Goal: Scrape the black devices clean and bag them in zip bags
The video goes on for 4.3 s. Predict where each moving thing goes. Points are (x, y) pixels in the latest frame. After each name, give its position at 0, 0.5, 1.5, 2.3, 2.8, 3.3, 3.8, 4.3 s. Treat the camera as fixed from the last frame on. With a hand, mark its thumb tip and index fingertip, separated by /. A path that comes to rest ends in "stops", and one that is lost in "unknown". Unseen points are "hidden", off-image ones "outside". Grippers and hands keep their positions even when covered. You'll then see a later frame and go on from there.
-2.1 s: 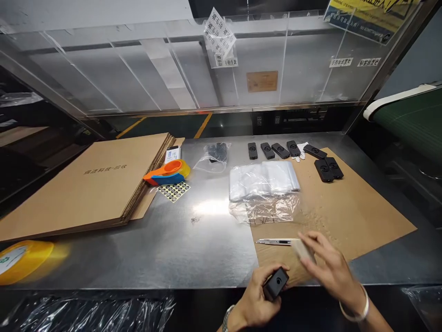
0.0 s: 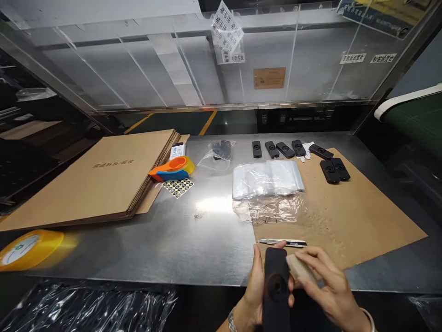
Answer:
black plastic device shell: (276, 289) (278, 297) (266, 267) (278, 281) (275, 295) (275, 298) (252, 266) (242, 253)
beige wedge scraper: (299, 270) (286, 263) (311, 250) (320, 235) stops
silver utility knife: (282, 243) (282, 243) (282, 243) (282, 243) (282, 243) (282, 243) (278, 241) (284, 270)
left hand: (259, 243)/(283, 241) (265, 252)/(291, 249) (257, 239)/(266, 237) (277, 265)/(283, 255) (267, 266)/(285, 265) (269, 267)/(285, 267) (241, 240)/(254, 230) (223, 234)/(238, 222)
right hand: (302, 278)/(296, 257) (288, 273)/(277, 253) (311, 254)/(309, 240) (285, 270)/(280, 249) (284, 281)/(279, 267) (282, 282)/(286, 275) (283, 243)/(280, 239) (286, 278)/(278, 276)

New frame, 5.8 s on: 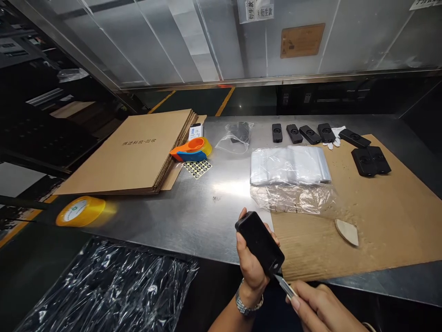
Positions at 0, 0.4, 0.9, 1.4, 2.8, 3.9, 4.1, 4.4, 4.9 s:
black plastic device shell: (260, 243) (250, 246) (247, 250) (249, 250) (261, 249) (269, 249) (273, 249) (279, 248) (298, 262)
silver utility knife: (289, 290) (296, 285) (287, 287) (287, 284) (302, 279) (306, 277) (306, 288) (327, 279) (303, 283)
left hand: (238, 232)/(246, 211) (225, 245)/(230, 219) (219, 260)/(223, 228) (225, 255)/(225, 228) (241, 232)/(245, 212) (250, 230)/(254, 212) unknown
right hand: (292, 296)/(295, 315) (305, 292)/(290, 272) (305, 296)/(287, 275) (307, 295)/(289, 272) (314, 291)/(299, 266) (312, 283)/(313, 295) (303, 286)/(307, 311) (310, 287)/(311, 295) (292, 292)/(307, 296)

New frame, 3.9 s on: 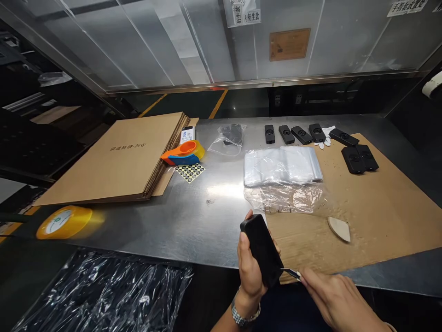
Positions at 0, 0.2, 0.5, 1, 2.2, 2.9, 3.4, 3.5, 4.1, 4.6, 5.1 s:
black plastic device shell: (262, 250) (266, 249) (272, 249) (292, 261) (303, 293) (299, 285) (296, 282) (295, 281) (291, 273) (299, 284) (297, 246)
silver utility knife: (298, 276) (298, 287) (317, 275) (295, 281) (323, 254) (326, 255) (315, 259) (316, 266) (325, 286) (325, 250) (344, 261)
right hand: (305, 281)/(307, 293) (297, 285)/(301, 309) (302, 286)/(304, 294) (286, 292)/(301, 295) (307, 254)/(312, 270) (309, 255)/(308, 249) (301, 263)/(302, 262) (301, 276)/(298, 256) (308, 299)/(304, 259) (312, 250)/(305, 236) (319, 259)/(319, 246)

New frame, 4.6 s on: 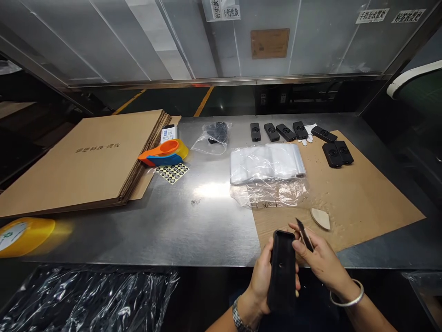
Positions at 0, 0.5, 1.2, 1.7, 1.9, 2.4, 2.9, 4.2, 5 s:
black plastic device shell: (282, 272) (281, 237) (283, 267) (284, 268) (285, 269) (286, 271) (288, 267) (280, 238) (280, 238)
silver utility knife: (306, 238) (322, 245) (295, 258) (294, 258) (296, 250) (293, 255) (295, 240) hidden (313, 236)
left hand: (271, 237)/(298, 268) (254, 226)/(267, 227) (272, 253)/(268, 236) (276, 256)/(271, 238) (277, 256)/(272, 239) (279, 258)/(274, 242) (275, 251)/(268, 232) (257, 247)/(266, 228) (253, 224)/(254, 230)
right hand: (294, 239)/(289, 228) (300, 247)/(300, 234) (298, 263)/(294, 266) (297, 261)/(296, 269) (298, 254)/(292, 257) (297, 262)/(291, 262) (295, 243)/(290, 244) (274, 221)/(282, 230) (294, 231)/(300, 244)

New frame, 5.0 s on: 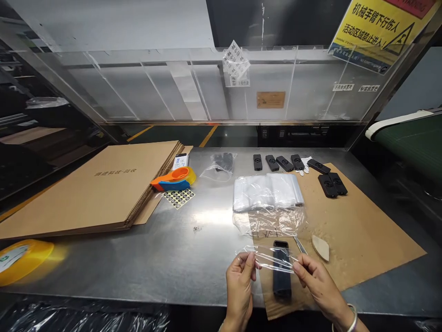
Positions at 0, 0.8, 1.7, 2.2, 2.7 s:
black plastic device shell: (281, 269) (281, 269) (281, 270) (293, 300) (285, 287)
clear zip bag: (271, 261) (269, 253) (259, 247) (269, 249) (270, 255)
left hand: (255, 253)/(255, 260) (268, 255)/(263, 267) (251, 257)/(259, 246) (271, 261)/(276, 258) (278, 276)/(283, 264)
right hand: (293, 261)/(300, 277) (278, 276)/(274, 268) (284, 269)/(290, 270) (301, 299)/(304, 313) (294, 286)/(289, 281)

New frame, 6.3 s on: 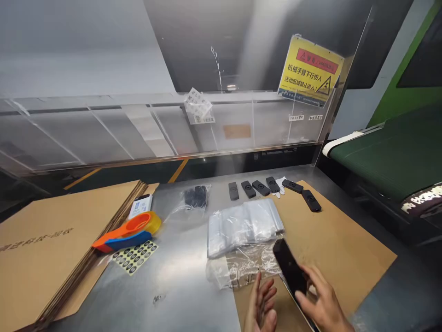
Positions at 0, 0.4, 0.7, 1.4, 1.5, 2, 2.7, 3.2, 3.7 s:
black plastic device shell: (290, 269) outside outside outside outside outside outside outside outside
beige wedge scraper: hidden (308, 275) (309, 292) outside outside outside outside (311, 286) (309, 281)
left hand: (272, 311)/(266, 275) outside/(277, 304) outside/(278, 315) outside/(279, 326) outside/(276, 327) (240, 329)/(244, 290) (247, 317)/(269, 329) (239, 312)/(252, 302) (243, 310)/(258, 295)
right hand: (298, 285)/(295, 263) (303, 283)/(298, 268) (311, 302)/(303, 280) outside outside outside outside (309, 291)/(306, 273) (296, 317)/(291, 291)

